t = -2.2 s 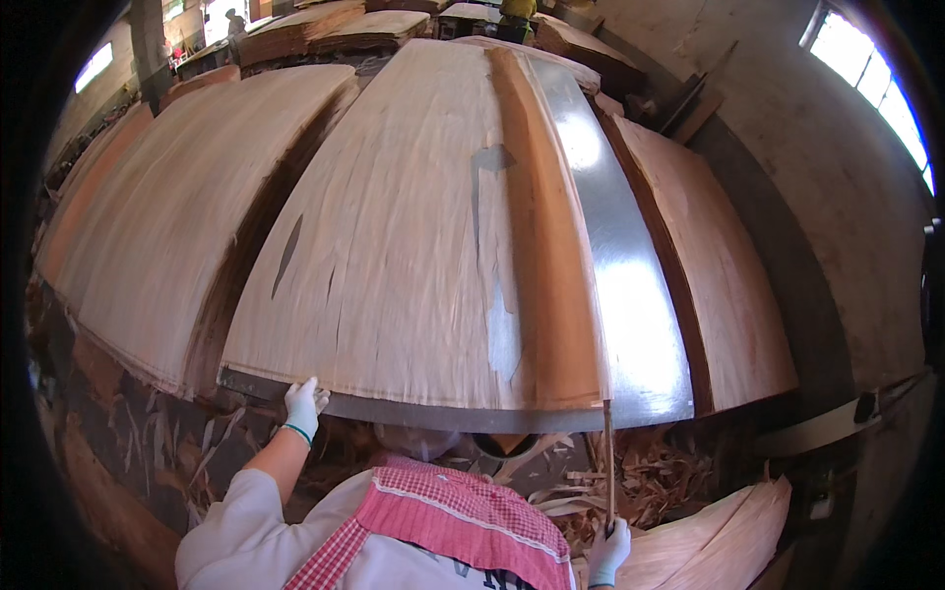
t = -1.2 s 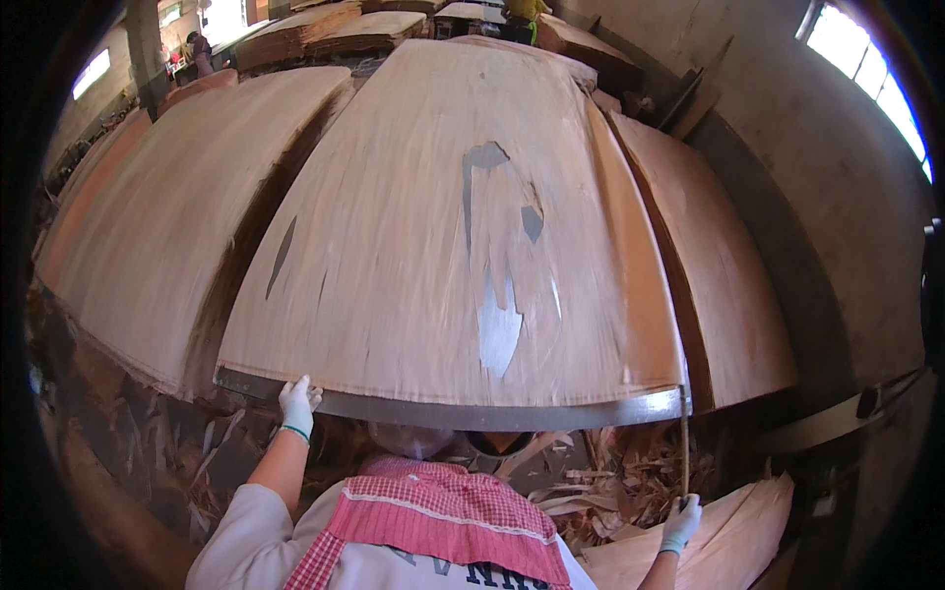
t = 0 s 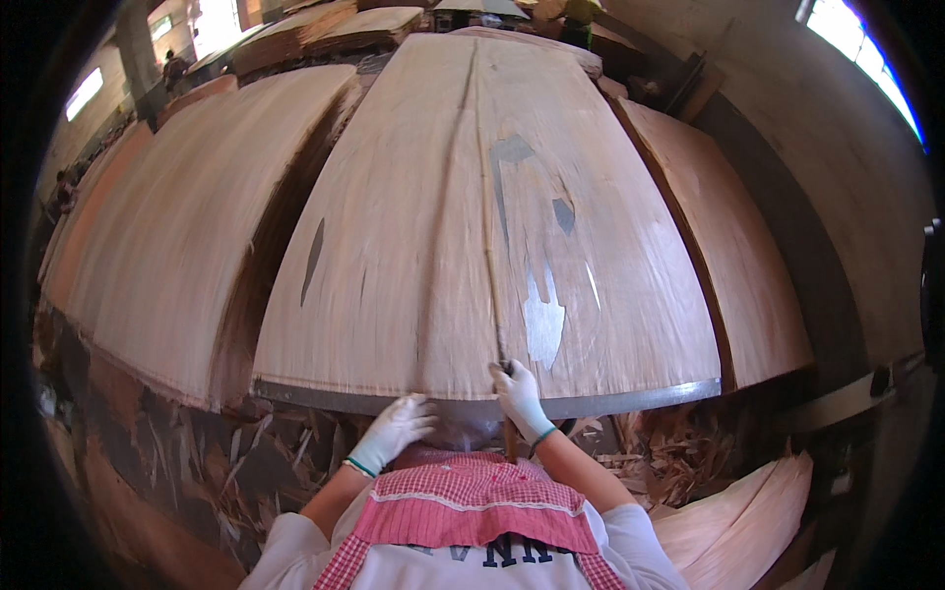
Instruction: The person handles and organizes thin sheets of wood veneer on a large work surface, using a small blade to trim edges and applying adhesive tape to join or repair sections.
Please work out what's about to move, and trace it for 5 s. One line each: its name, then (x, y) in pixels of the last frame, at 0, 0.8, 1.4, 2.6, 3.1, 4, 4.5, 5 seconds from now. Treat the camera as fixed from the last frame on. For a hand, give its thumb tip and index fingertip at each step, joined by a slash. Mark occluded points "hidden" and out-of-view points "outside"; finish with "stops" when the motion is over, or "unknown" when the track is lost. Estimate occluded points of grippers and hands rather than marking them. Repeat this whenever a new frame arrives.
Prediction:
long bamboo stick: (486, 221) (477, 205) (490, 199) (477, 197) stops
small black knife: (506, 367) (579, 573) outside (701, 559) (600, 505) (539, 450) (418, 419) (467, 361)
long reddish veneer piece: (731, 524) (731, 524) outside (761, 550) (653, 555) (288, 301) (193, 376) (237, 259)
left hand: (409, 399)/(422, 398) (477, 336)/(476, 345) (463, 338)/(460, 348) (579, 423)/(582, 433) (631, 458)/(631, 455) (98, 412)/(97, 382) (128, 363)/(130, 348) (212, 208)/(215, 205)
right hand: (492, 366)/(494, 373) (588, 545)/(583, 546) outside (697, 552)/(698, 547) (596, 504)/(599, 493) (596, 407)/(550, 391) (452, 359)/(446, 387) (501, 323)/(495, 329)

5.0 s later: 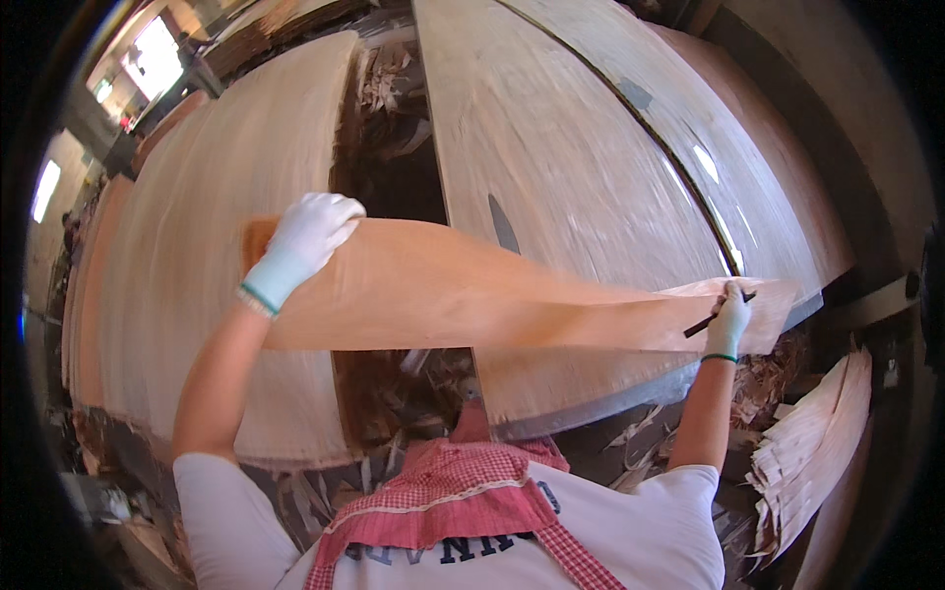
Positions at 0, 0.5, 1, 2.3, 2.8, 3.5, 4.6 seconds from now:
small black knife: (709, 320) (777, 418) (546, 337) (506, 347) (458, 375) (543, 264) (501, 137)
long reddish veneer piece: (495, 295) (664, 102) (563, 136) (522, 223) (511, 186) (508, 166) (479, 107)
left hand: (354, 223)/(353, 218) (527, 13)/(544, 6) (462, 80)/(465, 78) (464, 139)/(458, 140) (465, 141)/(455, 137) (494, 115)/(496, 94) (464, 69)/(469, 64)
right hand: (733, 281)/(730, 287) (830, 395)/(822, 401) (604, 339)/(601, 345) (519, 344)/(511, 343) (504, 371)/(486, 368) (531, 262)/(538, 271) (489, 141)/(499, 144)

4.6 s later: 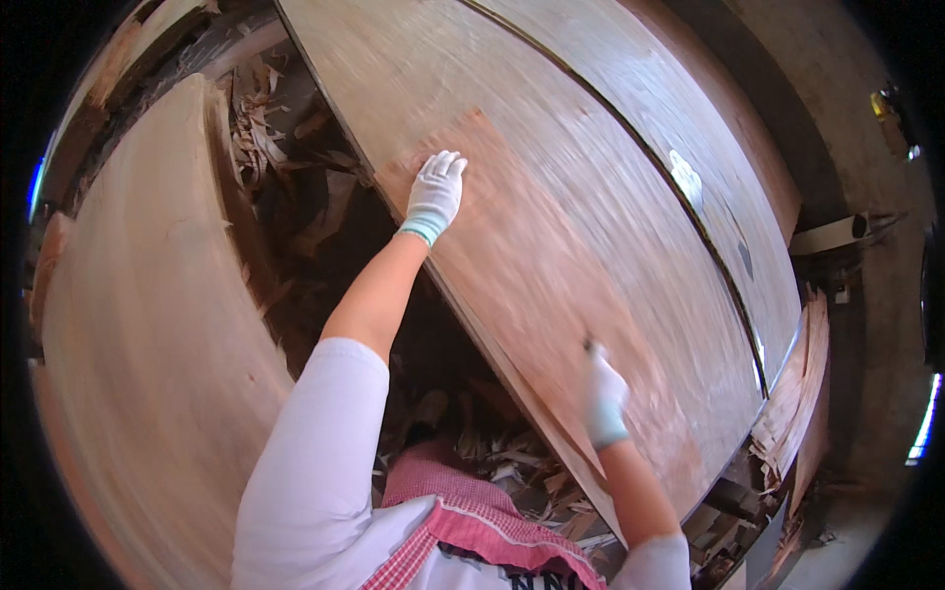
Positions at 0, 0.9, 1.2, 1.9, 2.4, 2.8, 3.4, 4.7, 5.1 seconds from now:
small black knife: (592, 348) (564, 410) (598, 469) (653, 515) (669, 455) (478, 166) (604, 301) (633, 419) (636, 418)
long reddish veneer piece: (539, 288) (581, 342) (613, 405) (611, 401) (563, 330) (530, 289) (590, 353) (600, 385) (590, 367)
left hand: (461, 173)/(465, 158) (541, 304)/(558, 278) (594, 400)/(615, 384) (620, 444)/(633, 431) (482, 189)/(474, 161) (467, 186)/(470, 135) (568, 269)/(589, 244) (611, 307)/(616, 294) (601, 284)/(606, 277)
right hand: (584, 366)/(590, 356) (567, 425)/(575, 428) (598, 478)/(603, 479) (649, 523)/(655, 517) (668, 458)/(670, 448) (490, 179)/(495, 180) (619, 320)/(622, 319) (632, 423)/(644, 419) (636, 424)/(646, 419)

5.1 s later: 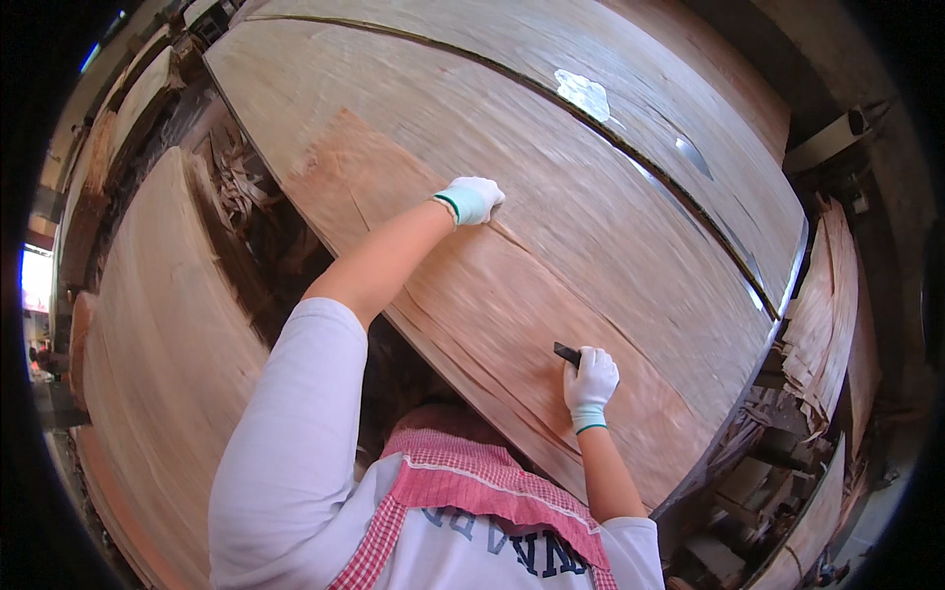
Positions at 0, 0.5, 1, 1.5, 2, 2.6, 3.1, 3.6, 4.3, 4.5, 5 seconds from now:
small black knife: (570, 354) (567, 350) (573, 349) (565, 346) (614, 537) (679, 547) (722, 518) (792, 426) (806, 362) (807, 372) (810, 355)
long reddish veneer piece: (495, 302) (471, 293) (500, 283) (530, 329) (608, 409) stops
narrow veneer offcut: hidden (251, 169) (282, 338) (328, 334) hidden hidden hidden hidden hidden hidden hidden
white tape strip: hidden hidden hidden hidden hidden hidden hidden hidden (784, 382) (803, 378) (808, 367)
left hand: (482, 215)/(489, 208) (201, 239)/(196, 239) (174, 349)/(171, 352) (272, 238)/(281, 224) (529, 369)/(541, 352) (713, 484)/(706, 481) (722, 399)/(720, 390) (771, 406)/(767, 400) (777, 392)/(773, 379) (804, 384)/(801, 367) (810, 366)/(804, 364)
right hand: (572, 361)/(582, 353) (579, 359)/(588, 354) (574, 356)/(581, 352) (572, 354)/(580, 354) (612, 531)/(613, 534) (680, 541)/(679, 536) (720, 514)/(716, 513) (789, 425)/(788, 419) (803, 367)/(801, 360) (808, 376)/(805, 370) (812, 356)/(807, 349)

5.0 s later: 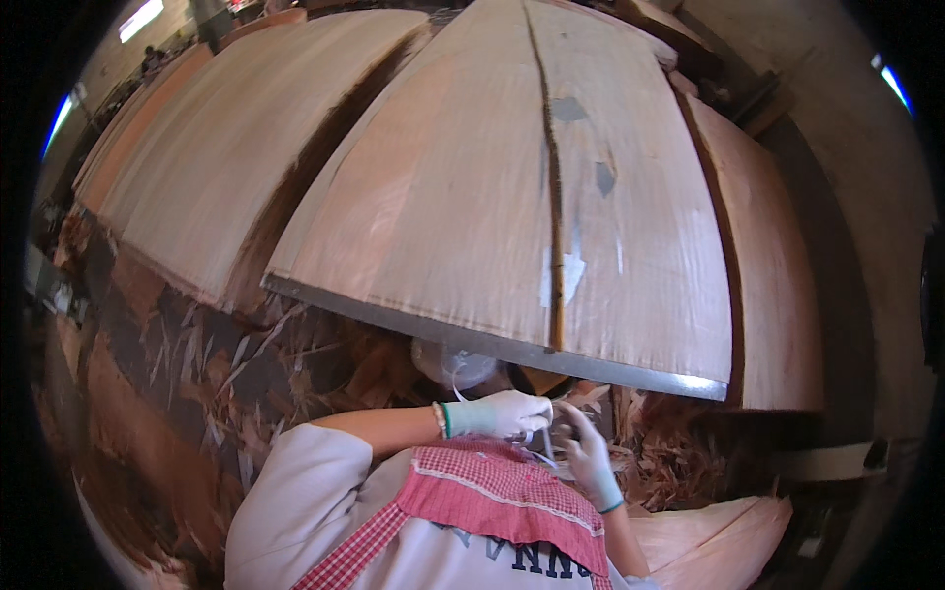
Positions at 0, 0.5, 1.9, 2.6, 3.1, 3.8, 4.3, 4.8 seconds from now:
small black knife: (563, 428) (580, 417) (570, 394) (490, 384) (440, 316) (433, 298) (411, 255) (409, 311)
white tape strip: (543, 435) (535, 404) (543, 400) (152, 390) (363, 306) (358, 286) (342, 281) (317, 265)
left hand: (544, 424)/(541, 423) (530, 378)/(527, 373) (537, 380)/(530, 382) (231, 382)/(232, 389) (306, 280)/(297, 276) (366, 292)/(358, 282) (409, 273)/(399, 252) (348, 242)/(343, 229)
right hand: (564, 434)/(564, 411) (565, 414)/(562, 412) (560, 385)/(560, 384) (483, 387)/(481, 378) (428, 320)/(432, 321) (418, 303)/(426, 306) (408, 256)/(414, 253) (382, 290)/(385, 293)

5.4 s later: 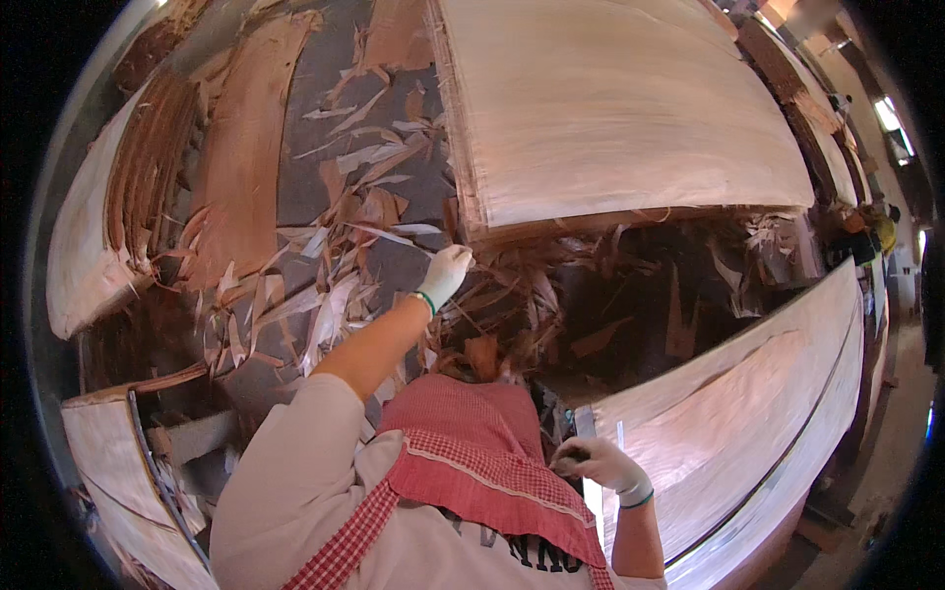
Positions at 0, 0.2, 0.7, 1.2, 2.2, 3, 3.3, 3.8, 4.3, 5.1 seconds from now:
small black knife: (573, 456) hidden hidden hidden (485, 208) (495, 190) (497, 186) (506, 157) (516, 125) (478, 204)
bunch of large pale veneer sheets: (613, 111) (613, 111) (598, 114) (591, 76) (612, 20) (544, 90) (540, 95) (550, 117) (550, 113) (547, 79)
left hand: (471, 254)/(473, 258) (477, 224)/(478, 233) (492, 196)/(481, 202) (547, 125)/(549, 133) outside (486, 148)/(489, 151) (474, 156)/(499, 144) (508, 108)/(509, 111) (495, 135)/(504, 141) (527, 52)/(526, 56)
right hand: (560, 464)/(556, 457) (541, 431)/(531, 418) (557, 379)/(548, 374) (524, 285)/(511, 285) (477, 214)/(475, 208) (475, 213)/(475, 212) (502, 177)/(506, 180) (486, 201)/(485, 202) (517, 120)/(521, 123) (492, 203)/(492, 210)

